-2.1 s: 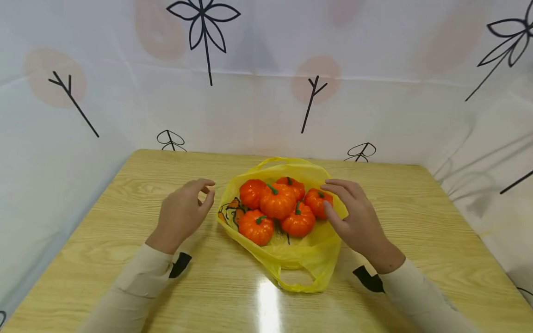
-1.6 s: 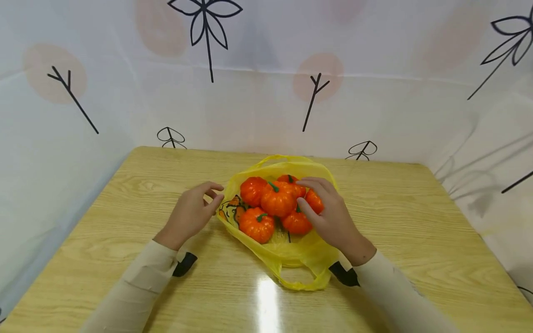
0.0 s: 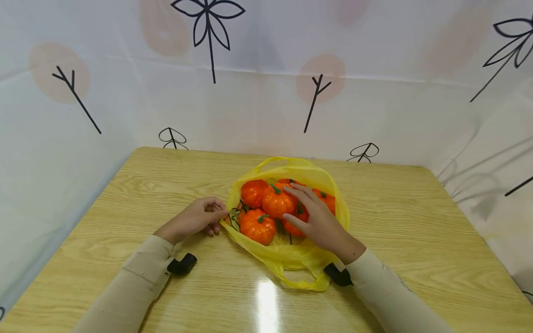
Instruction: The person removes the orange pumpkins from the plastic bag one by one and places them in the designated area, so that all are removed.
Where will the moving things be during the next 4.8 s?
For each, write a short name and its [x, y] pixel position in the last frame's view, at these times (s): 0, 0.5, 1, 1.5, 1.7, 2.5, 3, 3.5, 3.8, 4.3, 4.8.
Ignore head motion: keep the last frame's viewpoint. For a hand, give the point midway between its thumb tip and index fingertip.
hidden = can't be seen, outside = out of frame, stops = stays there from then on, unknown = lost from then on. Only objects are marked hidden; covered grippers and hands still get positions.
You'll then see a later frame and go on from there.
small orange pumpkin: [278, 201] [278, 201] [280, 200] [279, 200] [279, 200] [281, 202] [289, 198] [291, 201] [300, 193] [323, 178] [340, 169]
right hand: [290, 204] [290, 205] [290, 204] [290, 204] [291, 204] [292, 208] [299, 205] [305, 210] [315, 203] [337, 189] [352, 178]

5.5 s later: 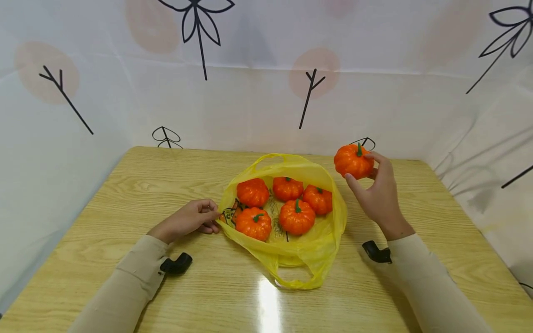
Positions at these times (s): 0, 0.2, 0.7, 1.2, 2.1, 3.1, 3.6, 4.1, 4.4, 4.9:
small orange pumpkin: [354, 162] [357, 165] [358, 175] [357, 179] [356, 183] stops
right hand: [365, 164] [368, 167] [369, 174] [368, 178] [365, 182] [372, 169] [369, 163] [325, 194] [310, 211] [307, 217]

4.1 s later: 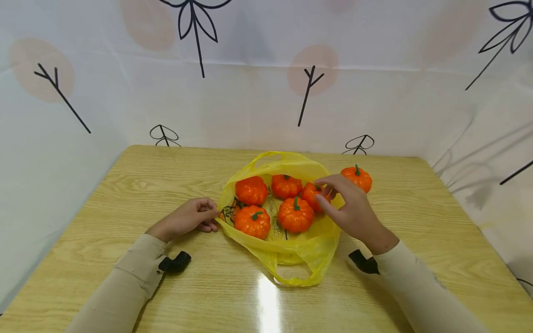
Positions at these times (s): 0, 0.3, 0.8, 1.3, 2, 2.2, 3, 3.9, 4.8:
small orange pumpkin: [296, 215] [296, 215] [295, 214] [296, 208] [291, 210] [291, 210] [291, 212] [293, 210] [295, 201]
right hand: [324, 192] [309, 209] [306, 215] [310, 208] [300, 211] [300, 210] [300, 213] [302, 212] [305, 208]

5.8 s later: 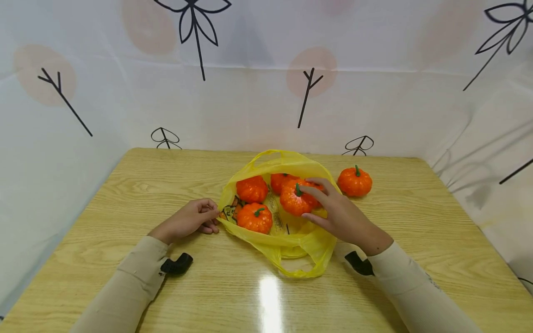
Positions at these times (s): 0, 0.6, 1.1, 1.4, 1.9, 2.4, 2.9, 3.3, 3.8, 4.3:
small orange pumpkin: [297, 197] [299, 193] [309, 180] [316, 174] [328, 164] [343, 157] [355, 155] [364, 156] [376, 159] [384, 163]
right hand: [308, 204] [311, 200] [323, 189] [329, 183] [340, 175] [354, 166] [366, 162] [374, 160] [385, 160] [394, 162]

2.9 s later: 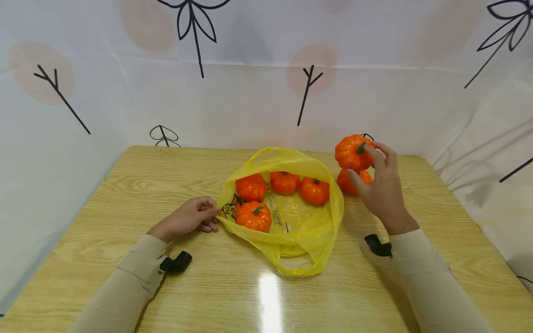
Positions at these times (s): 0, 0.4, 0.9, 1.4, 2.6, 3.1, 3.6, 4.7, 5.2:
small orange pumpkin: [355, 154] [364, 154] [376, 157] [384, 161] [387, 177] stops
right hand: [366, 160] [374, 158] [385, 158] [394, 160] [397, 174] [395, 176] [395, 176] [390, 158] [375, 159]

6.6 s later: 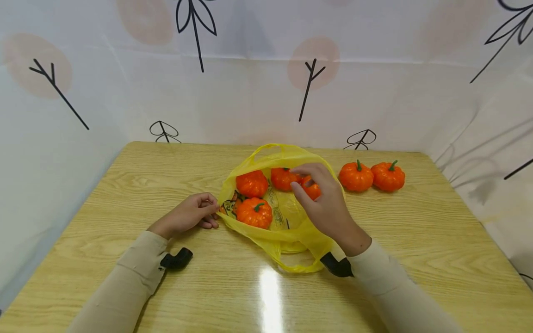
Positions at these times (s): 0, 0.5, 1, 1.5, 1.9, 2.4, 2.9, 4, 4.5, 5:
small orange pumpkin: [254, 214] [254, 214] [254, 214] [254, 214] [255, 214] [255, 214] [255, 215] [255, 215] [257, 210] [267, 203]
right hand: [299, 180] [278, 189] [267, 202] [263, 210] [261, 213] [259, 218] [259, 220] [260, 221] [264, 215] [275, 212]

